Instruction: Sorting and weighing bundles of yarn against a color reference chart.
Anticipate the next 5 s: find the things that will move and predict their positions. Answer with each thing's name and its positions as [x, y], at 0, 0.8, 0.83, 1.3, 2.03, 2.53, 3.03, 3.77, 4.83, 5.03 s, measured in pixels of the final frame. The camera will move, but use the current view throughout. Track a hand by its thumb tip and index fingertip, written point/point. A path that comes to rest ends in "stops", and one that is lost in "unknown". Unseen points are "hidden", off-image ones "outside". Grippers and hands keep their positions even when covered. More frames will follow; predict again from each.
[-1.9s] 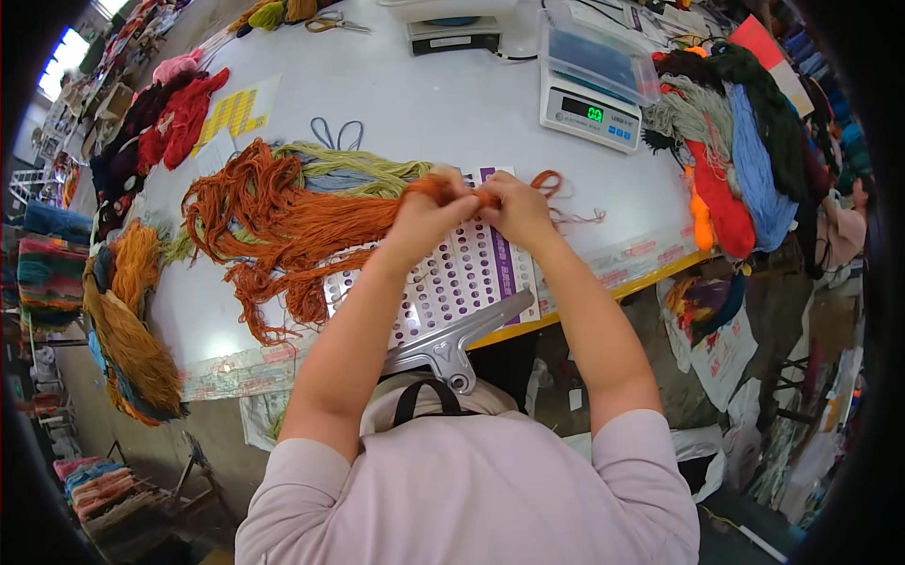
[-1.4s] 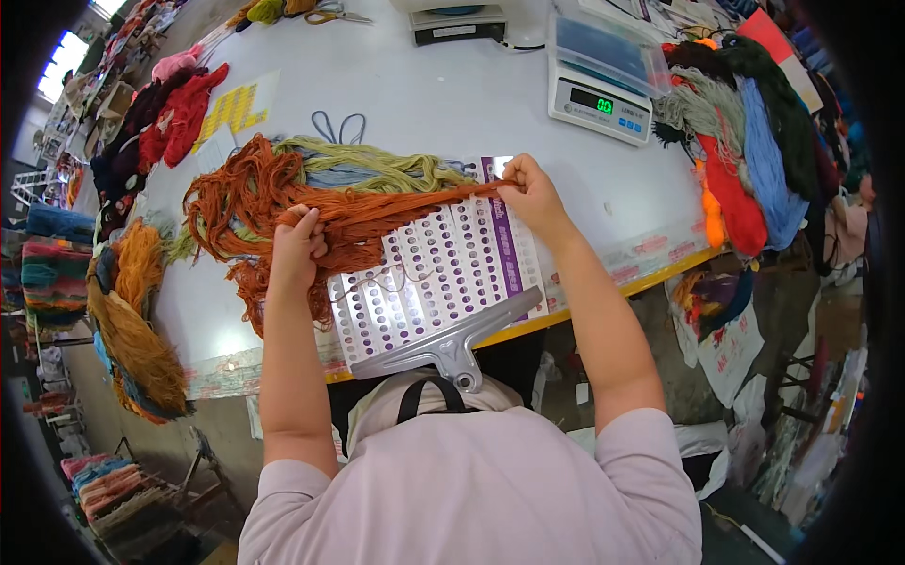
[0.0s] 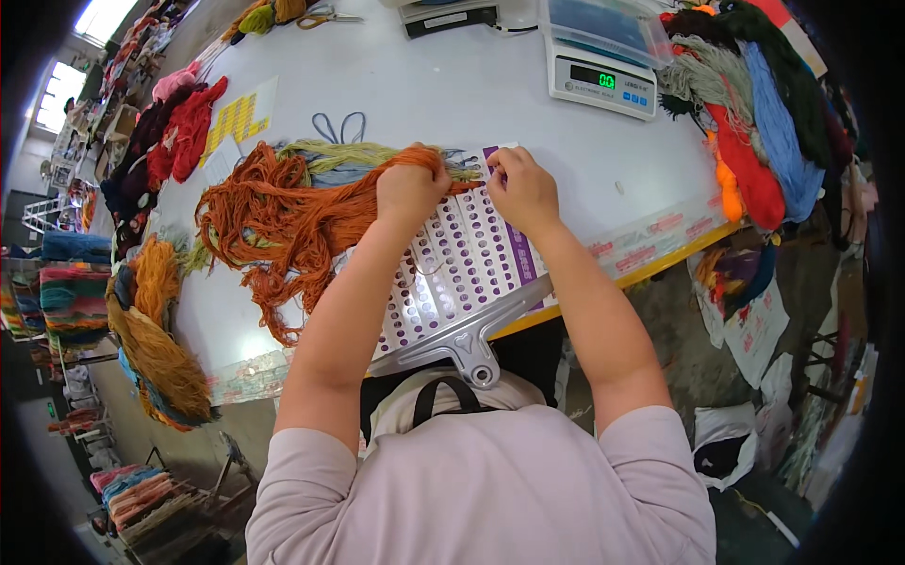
small rust-orange yarn bundle: [414, 158] [414, 151] [416, 151] [440, 155] [250, 199] [92, 404] [119, 466] [192, 365] [301, 326] [285, 320]
left hand: [442, 170]/[435, 171] [433, 167]/[425, 162] [437, 167]/[430, 162] [447, 167]/[447, 161] [203, 164]/[225, 177] unknown
right hand: [499, 175]/[496, 166] [498, 174]/[496, 166] [499, 175]/[496, 167] [500, 175]/[497, 167] [243, 204]/[226, 166] [311, 270]/[310, 253] [214, 285]/[219, 284] [276, 304]/[284, 302] [550, 160]/[520, 147] [543, 192]/[551, 179]

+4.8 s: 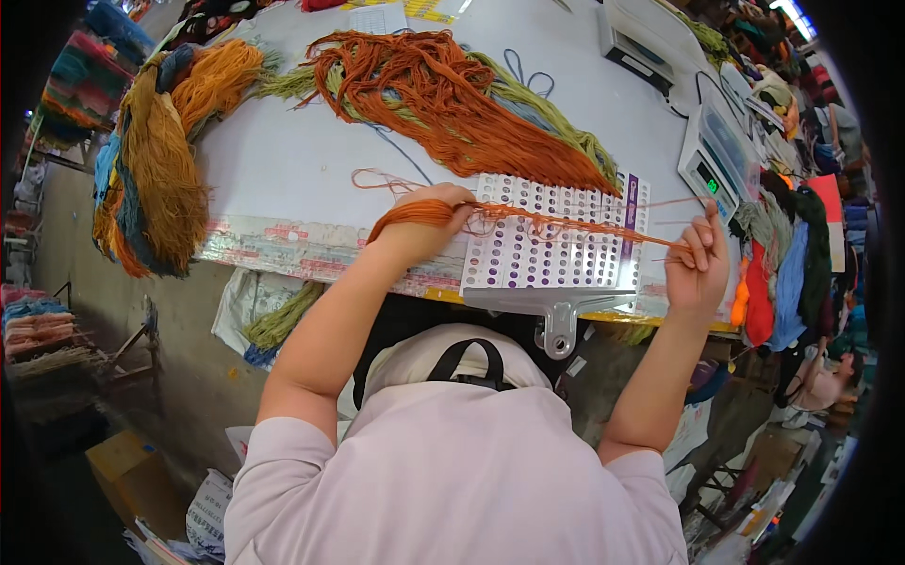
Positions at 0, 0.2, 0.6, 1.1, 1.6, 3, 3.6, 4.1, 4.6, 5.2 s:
small rust-orange yarn bundle: [417, 213] [403, 196] [385, 190] [250, 192] [170, 205] [173, 199] [93, 282] [198, 213] [546, 97] [404, 172]
left hand: [471, 210]/[470, 205] [465, 206]/[460, 206] [445, 192]/[442, 183] [275, 161]/[292, 155] [199, 178]/[204, 154] unknown
right hand: [715, 220]/[707, 202] [661, 232]/[664, 226] [507, 209]/[497, 208] [642, 176]/[627, 184] [707, 153]/[689, 158] [708, 181]/[703, 187] [734, 212]/[732, 220] [787, 148]/[778, 157] [723, 113]/[722, 129] [752, 130]/[737, 141]

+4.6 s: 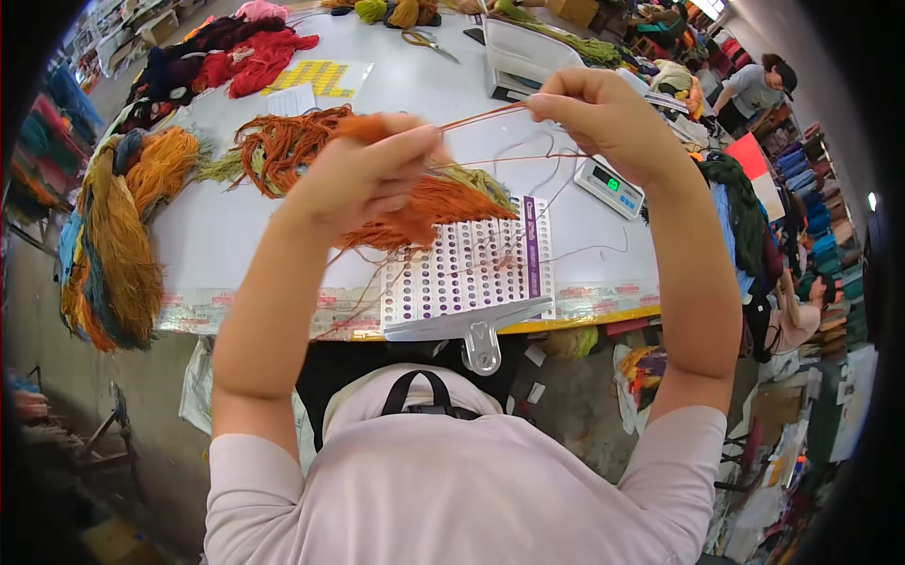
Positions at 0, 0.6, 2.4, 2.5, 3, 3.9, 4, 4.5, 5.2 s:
small rust-orange yarn bundle: [379, 148] [285, 227] hidden hidden [89, 254] [146, 196] [135, 225] [48, 352] [116, 460]
left hand: [428, 135]/[439, 157] [193, 145]/[200, 172] unknown
right hand: [533, 106]/[543, 120] [589, 110]/[579, 126] [475, 82]/[481, 85] [461, 30]/[462, 25] unknown

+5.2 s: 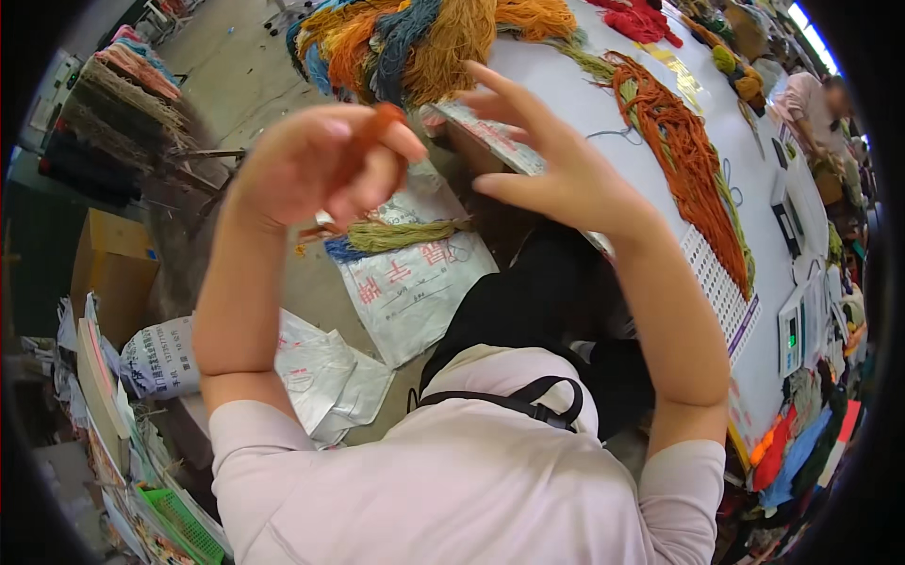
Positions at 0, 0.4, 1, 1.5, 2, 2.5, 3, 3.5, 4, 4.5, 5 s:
small rust-orange yarn bundle: [371, 134] [395, 111] [405, 129] [354, 112] [420, 154] [502, 166] stops
mustard-yellow yarn skein: [455, 40] [455, 40] [455, 40] [455, 40] [455, 40] [455, 40] [455, 40] outside [586, 23] [664, 194] [630, 233]
left hand: [340, 112]/[403, 145] [385, 125]/[429, 81] [361, 120]/[375, 113] [318, 97]/[322, 93] [425, 215]/[422, 210] [440, 276]/[442, 276] [598, 150]/[603, 125] outside [591, 28]/[590, 13] [682, 189]/[694, 162] [672, 219]/[676, 199]
right hand: [495, 186]/[483, 92] [465, 177]/[474, 179] [488, 198]/[497, 202] [558, 244]/[552, 217] [637, 299]/[634, 282] [620, 289]/[618, 273] [651, 163]/[648, 151] [650, 157]/[656, 141] [658, 142]/[675, 118] [729, 202]/[721, 170] [693, 244]/[708, 206]

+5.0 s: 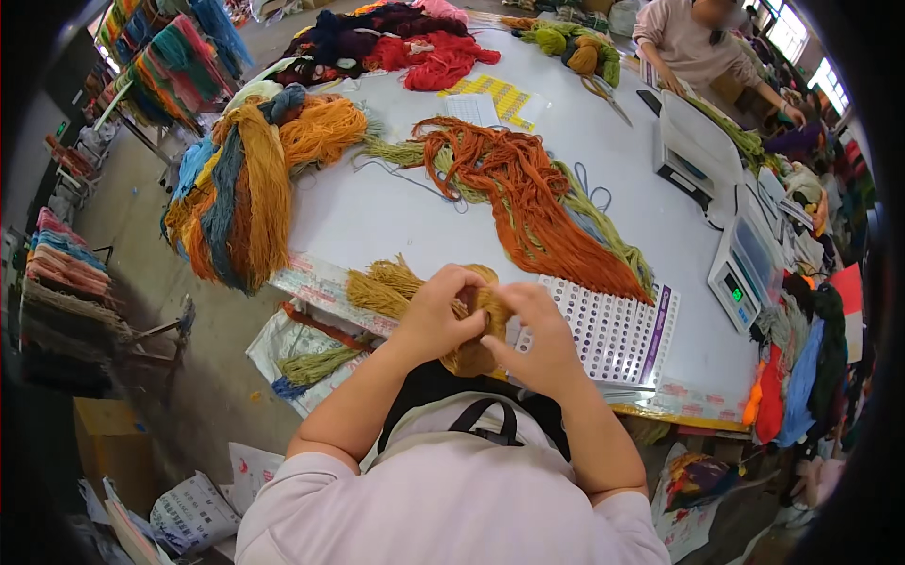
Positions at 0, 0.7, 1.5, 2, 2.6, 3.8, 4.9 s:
mustard-yellow yarn skein: [474, 318] [478, 319] [492, 310] [473, 296] [467, 332] [416, 287] [230, 227]
left hand: [481, 312]/[479, 287] [482, 314]/[478, 300] [492, 316]/[509, 312] [438, 302]/[455, 281] [476, 367]/[491, 259] [375, 292]/[424, 249] [148, 128]/[149, 116]
right hand: [511, 329]/[509, 284] [508, 323]/[513, 308] [530, 303]/[534, 302] [539, 316]/[542, 299] [466, 351]/[458, 311] [450, 307]/[442, 272] [431, 326]/[427, 295]

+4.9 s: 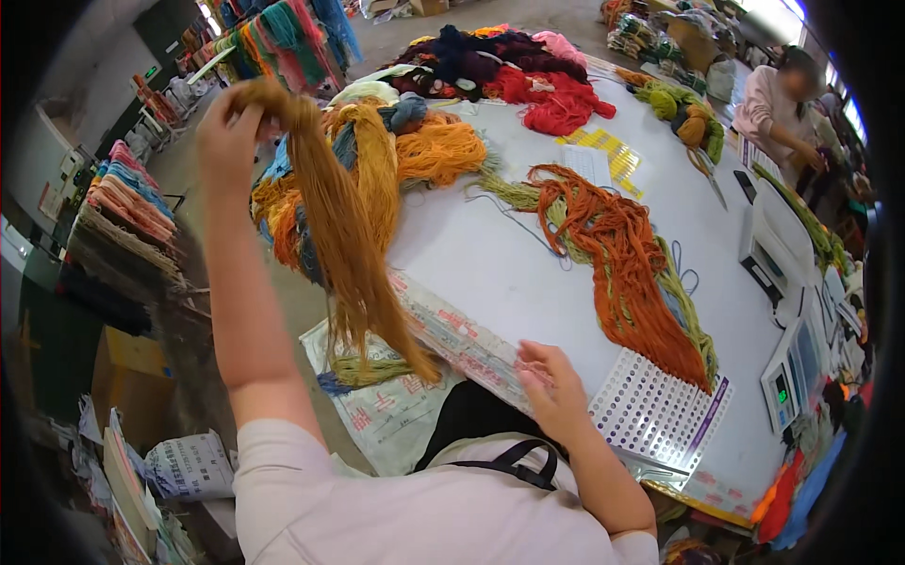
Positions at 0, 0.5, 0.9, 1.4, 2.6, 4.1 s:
mustard-yellow yarn skein: [332, 219] [357, 186] hidden hidden hidden hidden
left hand: [273, 99]/[275, 86] [362, 158]/[355, 144] [554, 330]/[556, 304] [559, 327]/[560, 304] [621, 322]/[636, 301] [745, 520]/[769, 509]
right hand: [527, 377]/[532, 347] [686, 437]/[690, 425] [758, 497]/[767, 498] unknown

